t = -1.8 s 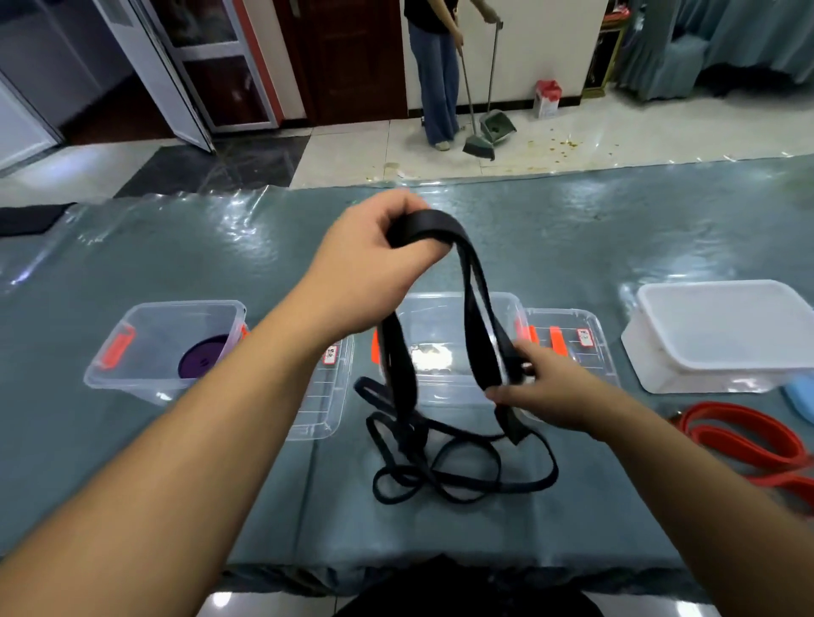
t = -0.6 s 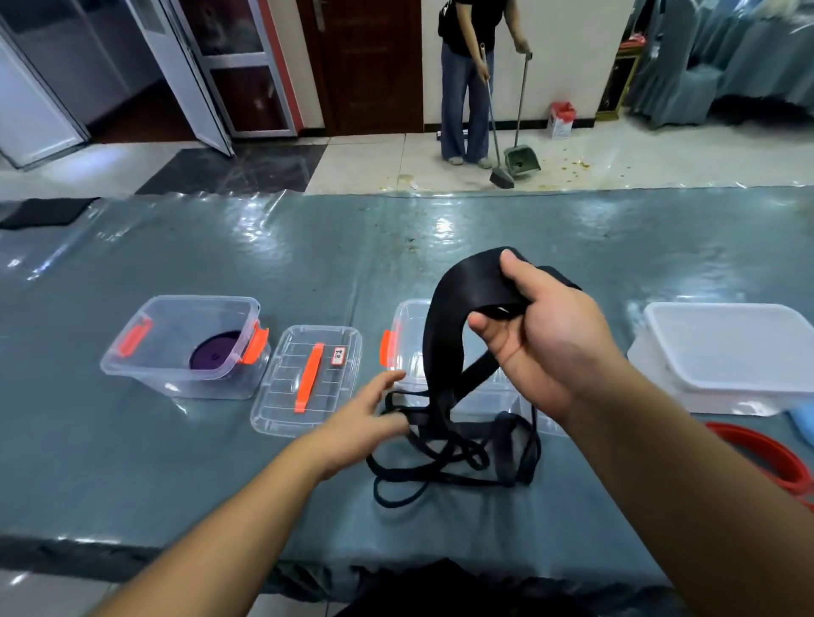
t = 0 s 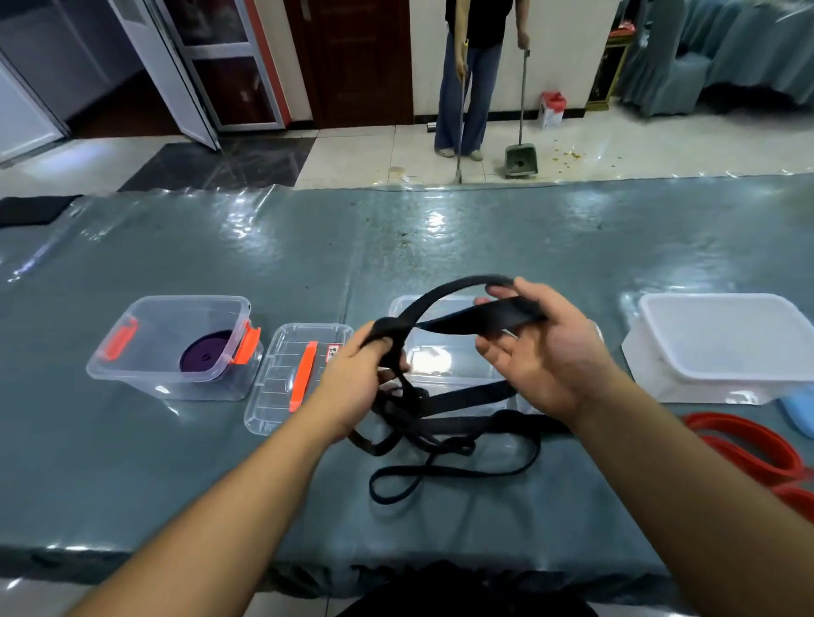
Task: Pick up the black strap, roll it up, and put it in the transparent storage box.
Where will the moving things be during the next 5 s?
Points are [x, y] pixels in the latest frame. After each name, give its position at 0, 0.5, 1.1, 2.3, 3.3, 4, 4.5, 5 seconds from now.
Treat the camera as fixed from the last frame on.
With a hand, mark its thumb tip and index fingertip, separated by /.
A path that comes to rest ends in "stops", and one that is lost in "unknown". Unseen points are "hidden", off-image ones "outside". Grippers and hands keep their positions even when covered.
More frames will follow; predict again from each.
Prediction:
black strap: [426, 394] [417, 397] [435, 416] [399, 421] [426, 414] [434, 412] [454, 398] [459, 396]
left hand: [383, 344]/[406, 339] [393, 309]/[414, 308] [362, 356]/[383, 345] [384, 350]/[404, 342] [363, 314]/[370, 314] [406, 354]/[397, 331] [359, 375]/[378, 365] unknown
right hand: [507, 283]/[487, 290] [397, 443]/[402, 401] [464, 409]/[462, 410] [428, 426]/[418, 407] [543, 455]/[534, 451] [454, 284]/[465, 303] [496, 161]/[508, 171] unknown

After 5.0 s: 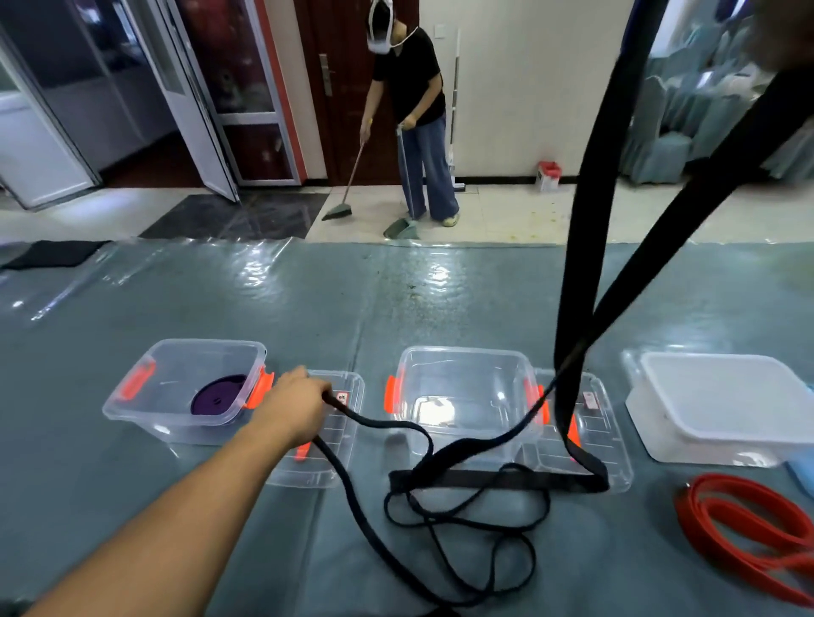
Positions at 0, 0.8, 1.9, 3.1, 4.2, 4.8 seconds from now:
black strap: [477, 445] [495, 440] [553, 359] [570, 289] [577, 257] [563, 249]

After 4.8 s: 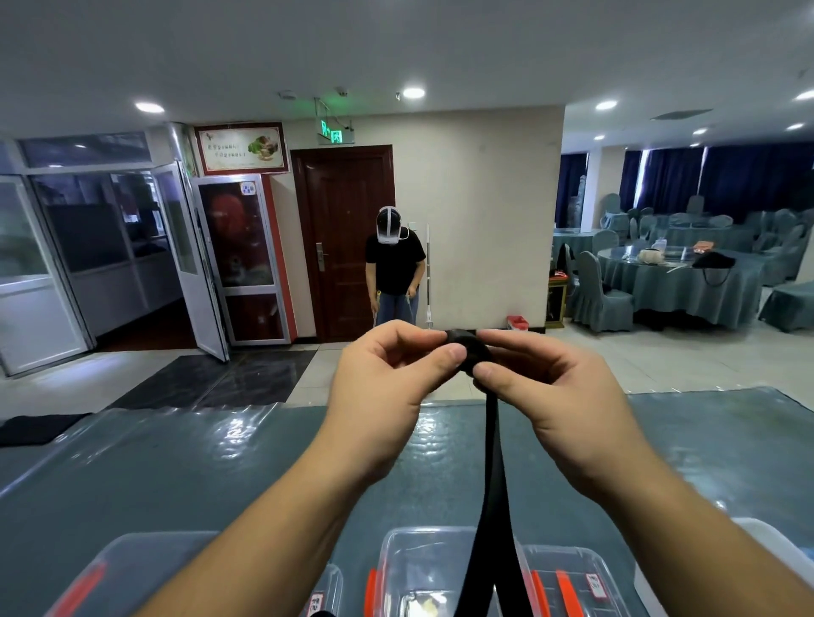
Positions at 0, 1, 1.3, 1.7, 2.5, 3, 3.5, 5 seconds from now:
black strap: [493, 464] [505, 486] [490, 462] [495, 471] [500, 467] [488, 469] [488, 462] [493, 451]
left hand: [456, 354]/[445, 345] [475, 408]/[482, 394] [469, 371]/[484, 361] [468, 366]/[473, 355] [463, 380]/[461, 367] [455, 393]/[456, 377] [455, 375]/[460, 363] [454, 357]/[458, 348]
right hand: [480, 372]/[478, 334] [476, 417]/[469, 376] [481, 394]/[476, 344] [477, 393]/[478, 348] [472, 396]/[461, 354] [466, 400]/[460, 361] [464, 389]/[464, 352] [483, 379]/[480, 336]

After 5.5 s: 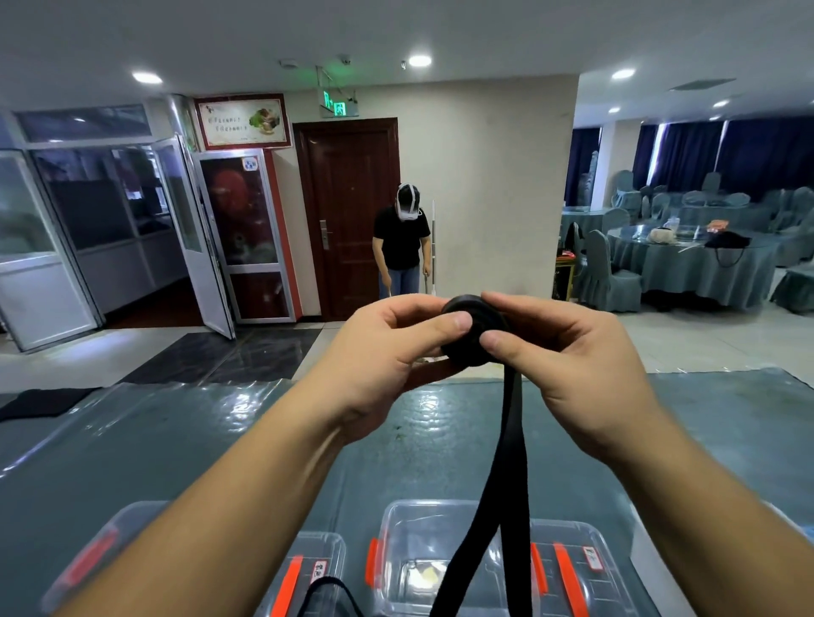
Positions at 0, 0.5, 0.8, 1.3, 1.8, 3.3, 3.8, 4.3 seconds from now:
black strap: [506, 413] [495, 399] [485, 390] [472, 373] [458, 373] [447, 370] stops
left hand: [465, 324]/[471, 318] [454, 329]/[461, 318] [453, 324]/[465, 318] [445, 336]/[448, 325] [447, 345]/[450, 329] [429, 335]/[441, 321] [432, 338]/[442, 322] [440, 331]/[440, 328]
right hand: [489, 340]/[488, 292] [498, 339]/[487, 303] [488, 349]/[478, 306] [486, 351]/[485, 303] [467, 356]/[456, 304] [462, 348]/[455, 303] [464, 340]/[463, 294] [464, 348]/[464, 299]

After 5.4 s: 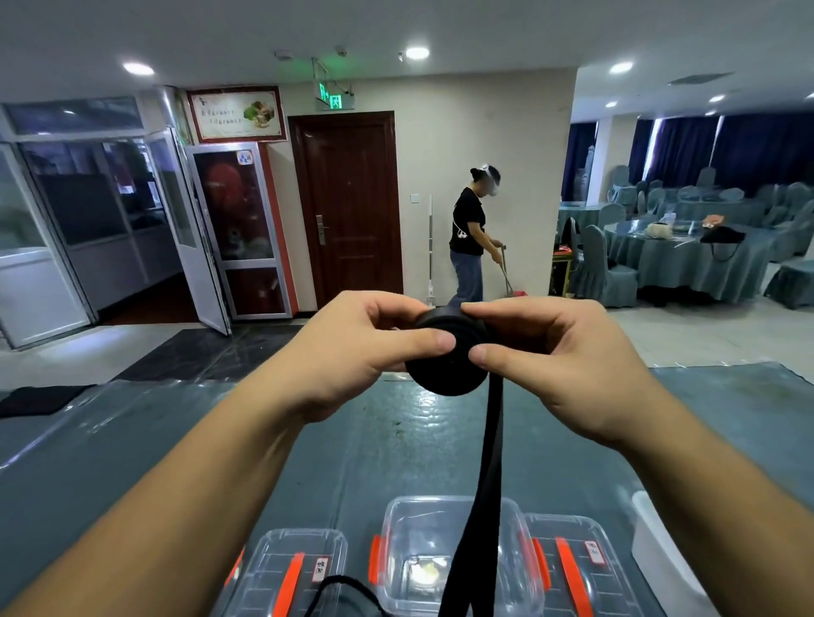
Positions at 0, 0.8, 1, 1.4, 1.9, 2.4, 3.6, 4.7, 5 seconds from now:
black strap: [458, 371] [454, 370] [457, 353] [456, 349] [461, 370] [463, 377] [454, 385] [453, 380] [450, 367]
left hand: [446, 339]/[451, 325] [442, 336]/[447, 322] [434, 318]/[446, 310] [435, 310]/[444, 307] [446, 331]/[451, 325] [451, 340]/[454, 330] [446, 353]/[451, 342] [440, 330]/[446, 333] [428, 320]/[439, 317]
right hand: [476, 354]/[465, 305] [473, 339]/[466, 298] [482, 329]/[472, 273] [485, 324]/[475, 272] [489, 338]/[475, 295] [480, 357]/[463, 307] [476, 362]/[462, 313] [474, 358]/[464, 312] [478, 349]/[467, 298]

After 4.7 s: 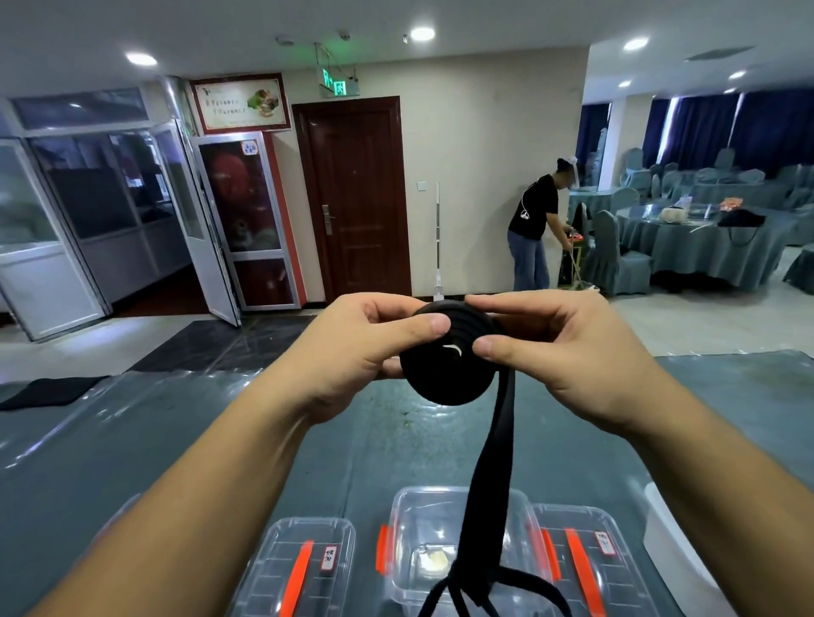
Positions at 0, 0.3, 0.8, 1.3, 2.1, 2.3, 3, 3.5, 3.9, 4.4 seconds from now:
black strap: [458, 373] [454, 359] [459, 368] [456, 352] [454, 345] [458, 354] [444, 367] [442, 388] [446, 379] [453, 367]
left hand: [443, 320]/[450, 323] [430, 310]/[443, 306] [433, 327]/[443, 318] [427, 310]/[443, 301] [422, 302]/[440, 296] [427, 316]/[443, 310] [431, 340]/[438, 318] [437, 339]/[446, 334] [431, 333]/[436, 332] [439, 320]/[446, 320]
right hand: [480, 349]/[469, 301] [483, 339]/[472, 286] [473, 342]/[460, 289] [488, 327]/[475, 272] [482, 322]/[473, 262] [479, 328]/[468, 274] [469, 343]/[462, 300] [477, 367]/[463, 318] [525, 459]/[512, 449] [507, 442]/[482, 429]

